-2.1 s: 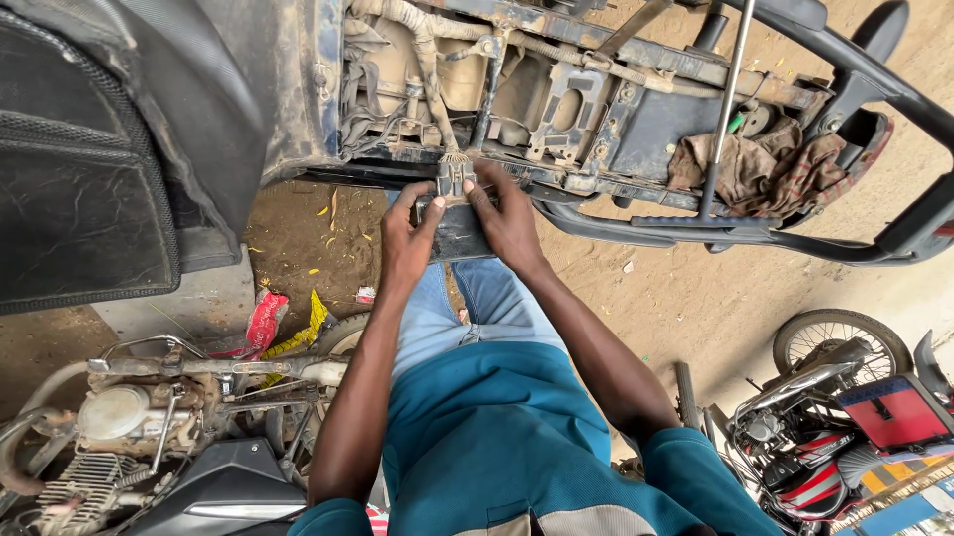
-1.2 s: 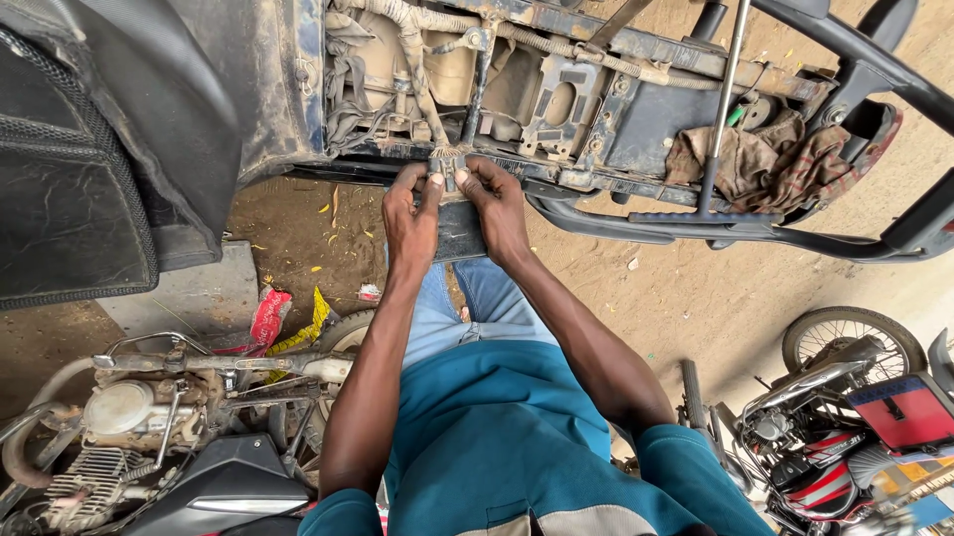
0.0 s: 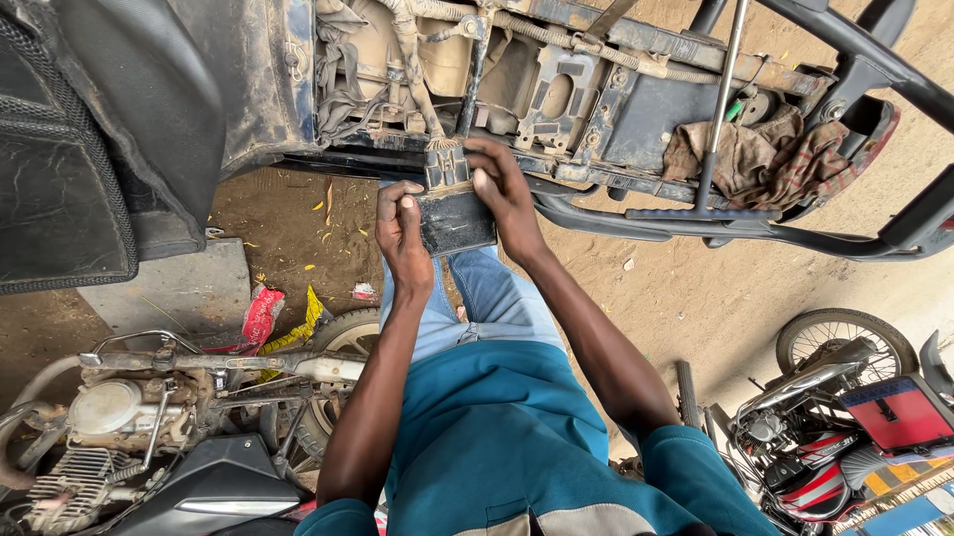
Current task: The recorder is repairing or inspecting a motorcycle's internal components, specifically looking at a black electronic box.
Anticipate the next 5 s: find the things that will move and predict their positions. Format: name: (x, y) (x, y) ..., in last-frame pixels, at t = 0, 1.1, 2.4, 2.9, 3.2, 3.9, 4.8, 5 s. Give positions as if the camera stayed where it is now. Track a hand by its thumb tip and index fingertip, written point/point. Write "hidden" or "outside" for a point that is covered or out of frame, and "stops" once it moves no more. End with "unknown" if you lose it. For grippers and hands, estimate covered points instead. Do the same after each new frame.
black electronic box with wiring plug: (455, 220) (454, 220) (540, 164) (564, 118) stops
left hand: (408, 198)/(419, 192) (409, 194)/(413, 196) (461, 151)/(479, 153) (496, 144)/(508, 74) (498, 145)/(513, 75) (485, 135)/(513, 76) (488, 142)/(518, 77) (491, 148)/(513, 80)
right hand: (470, 177)/(464, 151) (468, 187)/(467, 166) (571, 154)/(579, 121) (599, 99)/(605, 54) (596, 97)/(594, 60) (600, 100)/(605, 74) (593, 100)/(598, 71) (592, 100)/(608, 76)

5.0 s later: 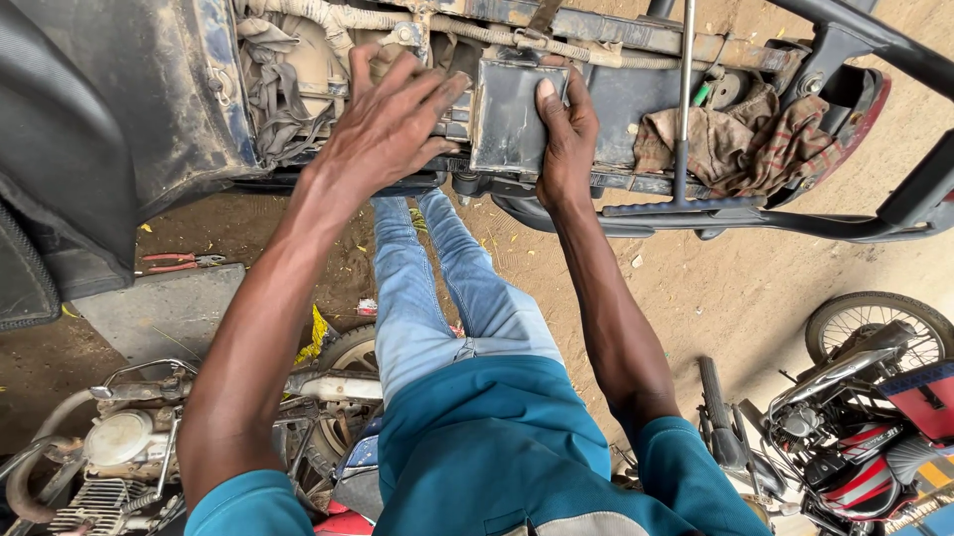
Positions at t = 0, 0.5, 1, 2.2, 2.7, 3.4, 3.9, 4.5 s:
left hand: (452, 152)/(461, 81) (433, 144)/(421, 120) (427, 126)/(403, 82) (465, 137)/(441, 122) (459, 132)/(442, 121) (466, 126)/(440, 134) stops
right hand: (549, 92)/(566, 66) (549, 91)/(549, 62) (553, 97)/(561, 64) (547, 126)/(571, 84) (534, 131)/(562, 90) (542, 130)/(565, 93) (543, 119)/(562, 79) (547, 121)/(562, 86)

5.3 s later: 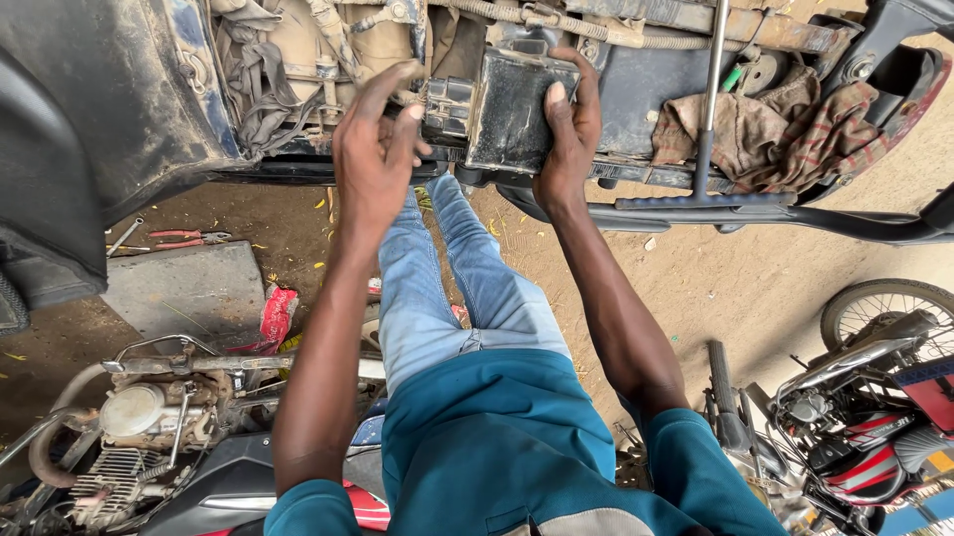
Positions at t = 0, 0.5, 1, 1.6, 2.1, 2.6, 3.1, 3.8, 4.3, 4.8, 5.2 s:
black electronic box with wiring plug: (520, 110) (518, 103) (506, 93) (488, 87) (478, 87) (474, 87) (471, 63) (463, 75) (462, 75) (446, 66) (452, 66)
left hand: (409, 104)/(400, 58) (425, 123)/(420, 63) (417, 108)/(416, 55) (412, 117)/(404, 55) (406, 129)/(393, 63) (386, 121)/(382, 62) (388, 118)/(378, 54) (390, 119)/(372, 49) (393, 120)/(375, 56) stops
right hand: (554, 92)/(559, 56) (540, 80)/(547, 43) (545, 71)/(542, 49) (522, 94)/(535, 52) (503, 101)/(533, 52) (494, 109)/(534, 57) (489, 84)/(535, 24) (493, 95)/(520, 36) (486, 93)/(521, 37) (422, 83)/(503, 21) (414, 104)/(497, 30)

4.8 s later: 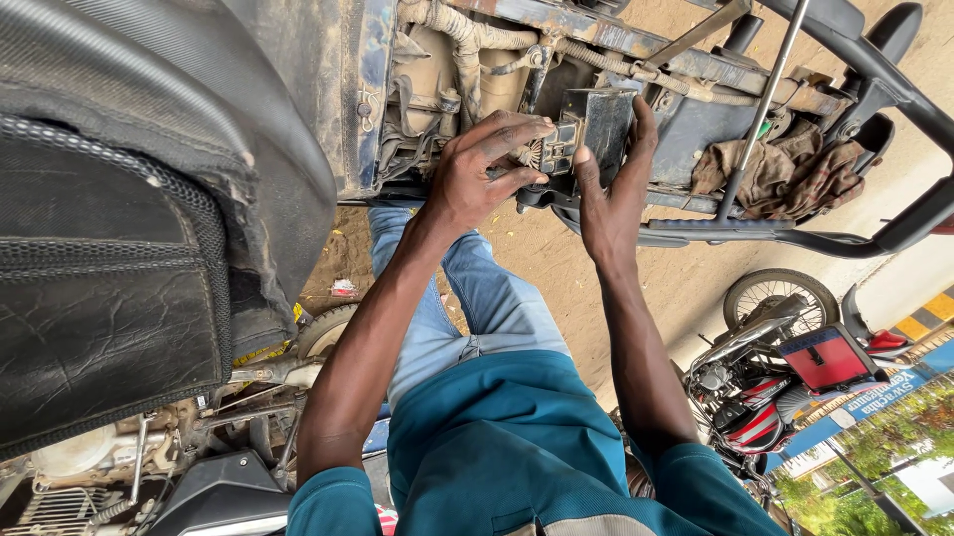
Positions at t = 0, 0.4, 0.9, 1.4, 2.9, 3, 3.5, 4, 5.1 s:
black electronic box with wiring plug: (604, 138) (603, 137) (617, 141) (628, 167) (632, 140) (632, 139) (634, 145) (636, 149) (628, 145)
left hand: (544, 182)/(548, 126) (545, 182)/(551, 127) (546, 180)/(557, 127) (543, 172)/(572, 128) (543, 154)/(570, 116) (541, 156)/(573, 114) (550, 161)/(583, 117) (564, 160)/(599, 126) (533, 143)/(564, 109)
right hand: (578, 150)/(642, 100) (548, 160)/(633, 106) (574, 163)/(648, 127) (648, 182)/(691, 144) (651, 154)/(684, 107) (651, 155)/(683, 108) (630, 162)/(701, 112) (622, 177)/(684, 112) (629, 166)/(688, 106)

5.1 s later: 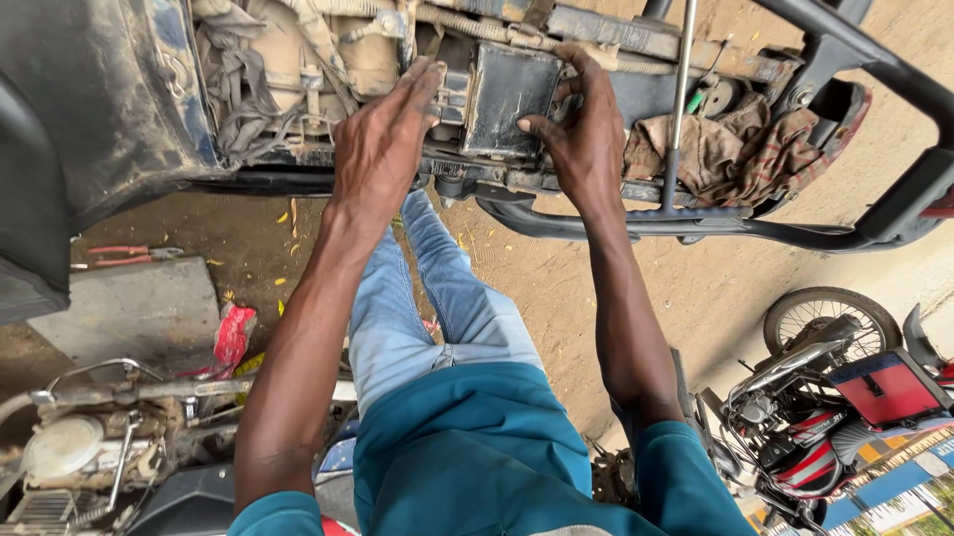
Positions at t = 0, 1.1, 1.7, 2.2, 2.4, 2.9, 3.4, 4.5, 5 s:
black electronic box with wiring plug: (511, 101) (447, 64) (402, 46) (399, 40) (418, 51) (492, 111) (492, 111) (484, 147) (489, 138)
left hand: (410, 107)/(428, 65) (363, 99)/(369, 33) (350, 111)/(364, 109) (349, 101)/(360, 106) (340, 107)/(359, 102) (397, 136)/(396, 75) (419, 149)/(412, 74) (399, 114)/(418, 122) (407, 120)/(426, 123)
right hand: (522, 126)/(565, 50) (513, 28)/(521, 13) (525, 3)/(502, 32) outside/(511, 33) (569, 8)/(521, 34) (556, 108)/(559, 53) (526, 131)/(556, 60) (506, 204)/(498, 195) (516, 179)/(514, 171)

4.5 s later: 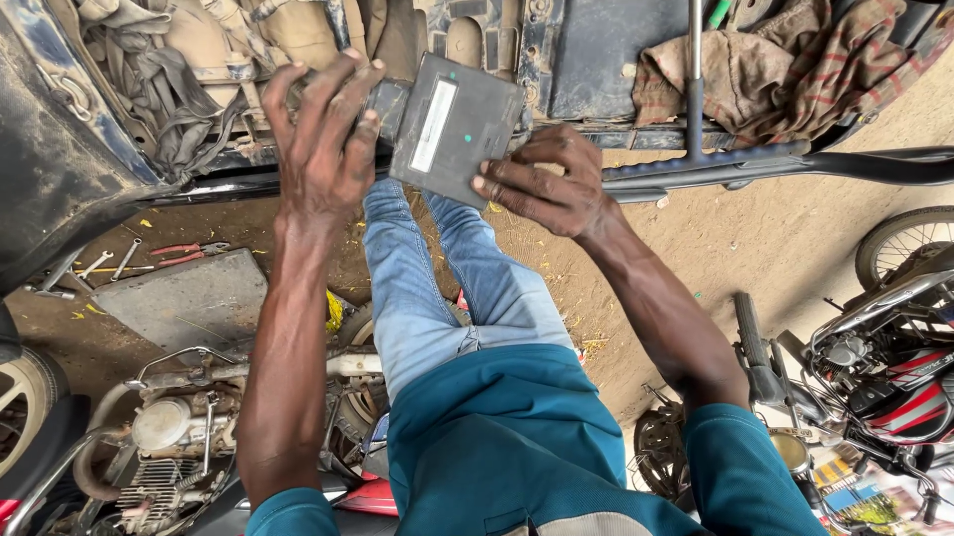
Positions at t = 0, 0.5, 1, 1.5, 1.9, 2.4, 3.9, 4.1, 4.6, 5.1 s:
black electronic box with wiring plug: (456, 130) (460, 119) (460, 126) (483, 64) (482, 59) (479, 58) (469, 55) (473, 63) (464, 65) (467, 53)
left hand: (362, 103)/(376, 113) (371, 110)/(387, 112) (372, 110)/(391, 112) (402, 108)/(410, 45) (394, 99)/(410, 41) (396, 107)/(416, 42) (387, 83)/(393, 38) (412, 90)/(397, 24) (414, 78)/(398, 23) (420, 83)/(389, 12)
right hand: (490, 191)/(475, 185) (498, 161)/(487, 156) (503, 154)/(491, 151) (526, 71)/(553, 13) (531, 72)/(545, 20) (519, 82)/(537, 18) (513, 80)/(529, 27) (513, 90)/(525, 42) (509, 92)/(521, 49) (520, 84)/(526, 45)

